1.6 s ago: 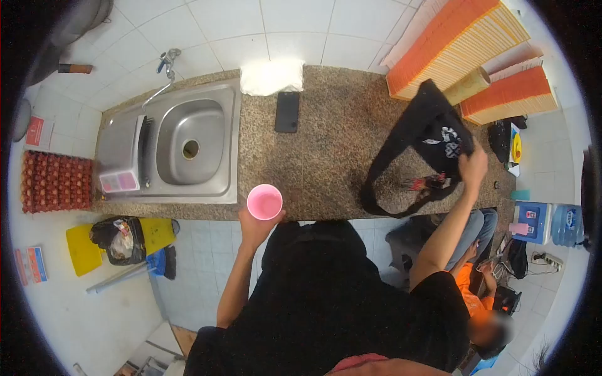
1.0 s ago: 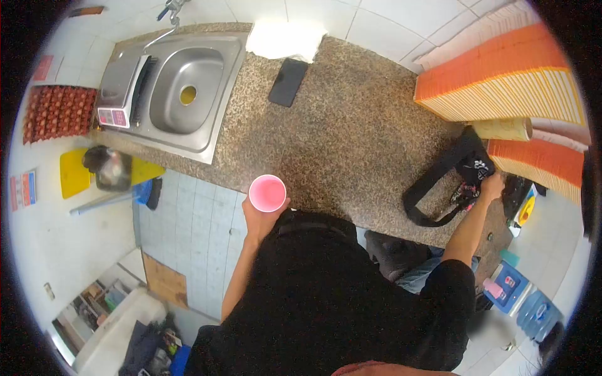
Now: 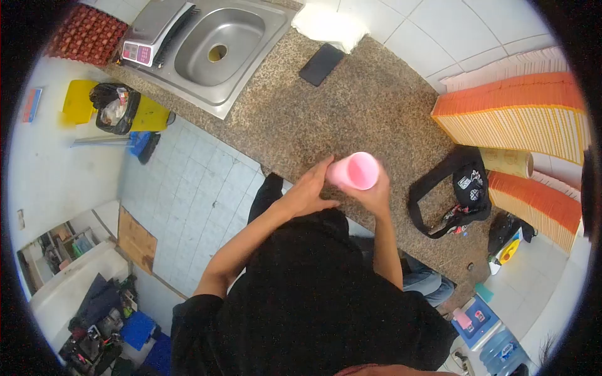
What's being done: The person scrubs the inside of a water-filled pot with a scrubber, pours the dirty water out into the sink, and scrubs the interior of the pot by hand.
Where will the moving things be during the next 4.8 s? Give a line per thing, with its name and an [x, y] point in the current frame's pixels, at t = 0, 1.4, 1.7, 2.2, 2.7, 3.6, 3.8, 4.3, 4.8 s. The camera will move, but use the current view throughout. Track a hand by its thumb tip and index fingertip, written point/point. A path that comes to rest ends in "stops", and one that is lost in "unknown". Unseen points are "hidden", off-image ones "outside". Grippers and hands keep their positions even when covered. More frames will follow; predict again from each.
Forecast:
pink plastic cup: [356, 172] hidden hidden hidden hidden [442, 193] stops
left hand: [337, 196]/[333, 161] [178, 318]/[176, 313] [179, 327]/[181, 324] [212, 323]/[215, 320] [207, 349]/[207, 344] outside/[214, 373] outside/[219, 375] outside outside/[250, 373]
right hand: [344, 183]/[360, 160] [204, 237]/[203, 230] [205, 261]/[212, 253] [162, 286]/[165, 279] [168, 317]/[170, 310] outside outside/[224, 373] outside outside

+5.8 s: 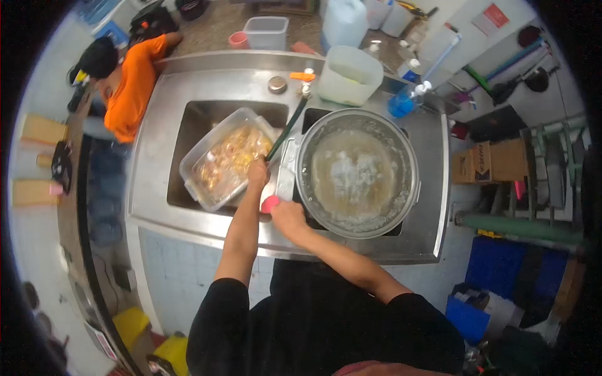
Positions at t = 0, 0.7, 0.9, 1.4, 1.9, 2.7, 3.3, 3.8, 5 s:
pink rice paddle: [271, 205] [434, 180] stops
left hand: [266, 164]/[264, 161] [275, 184]/[277, 189] [335, 206]/[334, 202] [349, 238]/[342, 236] [337, 230]/[329, 230] [331, 229]/[328, 227] [319, 223]/[316, 216] [333, 231]/[330, 229] [340, 232]/[326, 226]
right hand: [279, 213]/[280, 214] [433, 191]/[434, 191] [436, 191]/[439, 190] [360, 234]/[361, 236] [366, 235]/[365, 235] [335, 227]/[338, 230] [343, 235]/[343, 232] [335, 230]/[335, 228] [326, 229]/[323, 225]

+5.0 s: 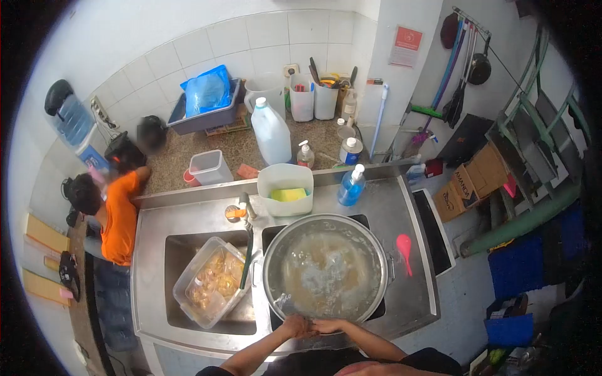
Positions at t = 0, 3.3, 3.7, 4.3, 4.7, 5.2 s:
blue and orange scrub brush: hidden hidden [321, 90] [321, 92] [324, 90] [324, 75]

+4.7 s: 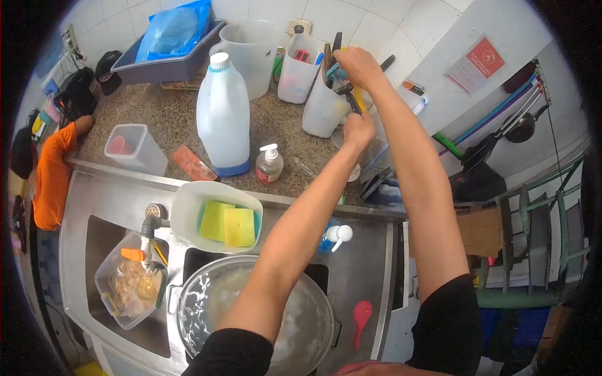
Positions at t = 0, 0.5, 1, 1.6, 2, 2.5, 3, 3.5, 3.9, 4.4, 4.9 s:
blue and orange scrub brush: [335, 70] [347, 46] [449, 96] [403, 293] [329, 363] [314, 352] [282, 357] [223, 335] [223, 281] [260, 252] [308, 286]
left hand: [367, 111]/[368, 127] [377, 109]/[381, 128] [330, 95]/[334, 105] [358, 121]/[364, 126] [274, 374]/[267, 364] outside outside outside outside outside/[241, 368] outside/[232, 373]
right hand: [348, 68]/[344, 60] [359, 45]/[361, 44] [480, 124]/[491, 107] [423, 303]/[426, 296] [341, 368]/[338, 352] [298, 355]/[304, 356] [271, 350]/[273, 346] [213, 324]/[216, 327] [223, 273]/[221, 271] [265, 251]/[263, 251] [302, 289]/[300, 287]

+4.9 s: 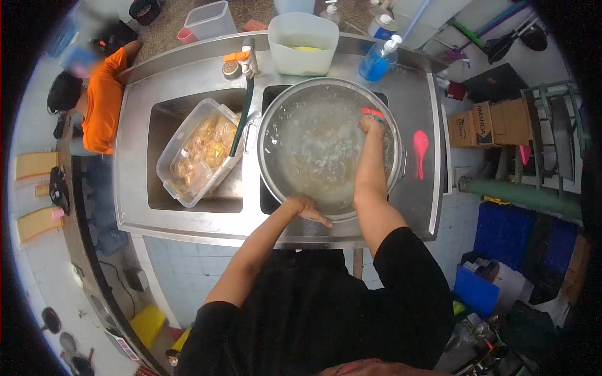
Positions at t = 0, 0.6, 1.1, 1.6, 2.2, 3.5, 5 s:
blue and orange scrub brush: [373, 115] [383, 177] [370, 167] [361, 185] [352, 202] [321, 103] [355, 103]
left hand: [329, 227]/[308, 213] [321, 229]/[300, 210] [330, 228]/[320, 217] [348, 226]/[330, 215] [343, 227]/[334, 208] [341, 218]/[336, 206] [319, 227]/[303, 212]
right hand: [367, 118]/[365, 116] [376, 182]/[377, 177] [372, 160]/[378, 156] [375, 148]/[378, 148] [339, 197]/[343, 190] [329, 99]/[322, 107] [358, 107]/[353, 104]

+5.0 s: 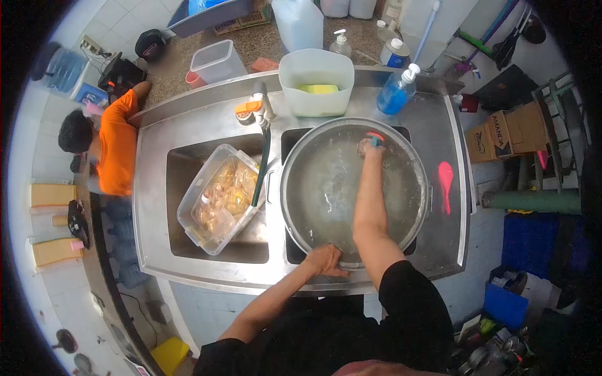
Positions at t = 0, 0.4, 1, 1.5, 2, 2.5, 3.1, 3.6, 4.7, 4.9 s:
blue and orange scrub brush: [375, 139] [331, 140] [299, 192] [346, 212] [388, 230] hidden hidden [386, 236] [313, 156] [335, 136]
left hand: [348, 276]/[331, 261] [351, 272]/[346, 250] [343, 271]/[345, 253] [344, 265]/[332, 255] [337, 253]/[323, 254] [328, 240]/[319, 225] [331, 243]/[321, 228] [333, 272]/[323, 261] [326, 268]/[317, 261] [326, 268]/[317, 260]
right hand: [379, 143]/[374, 140] [338, 141]/[335, 139] [309, 178]/[304, 182] [324, 220]/[323, 224] [377, 216]/[378, 217] [398, 179]/[399, 178] [399, 183]/[400, 182] [378, 235]/[384, 230] [319, 143]/[314, 146] [343, 133]/[341, 136]

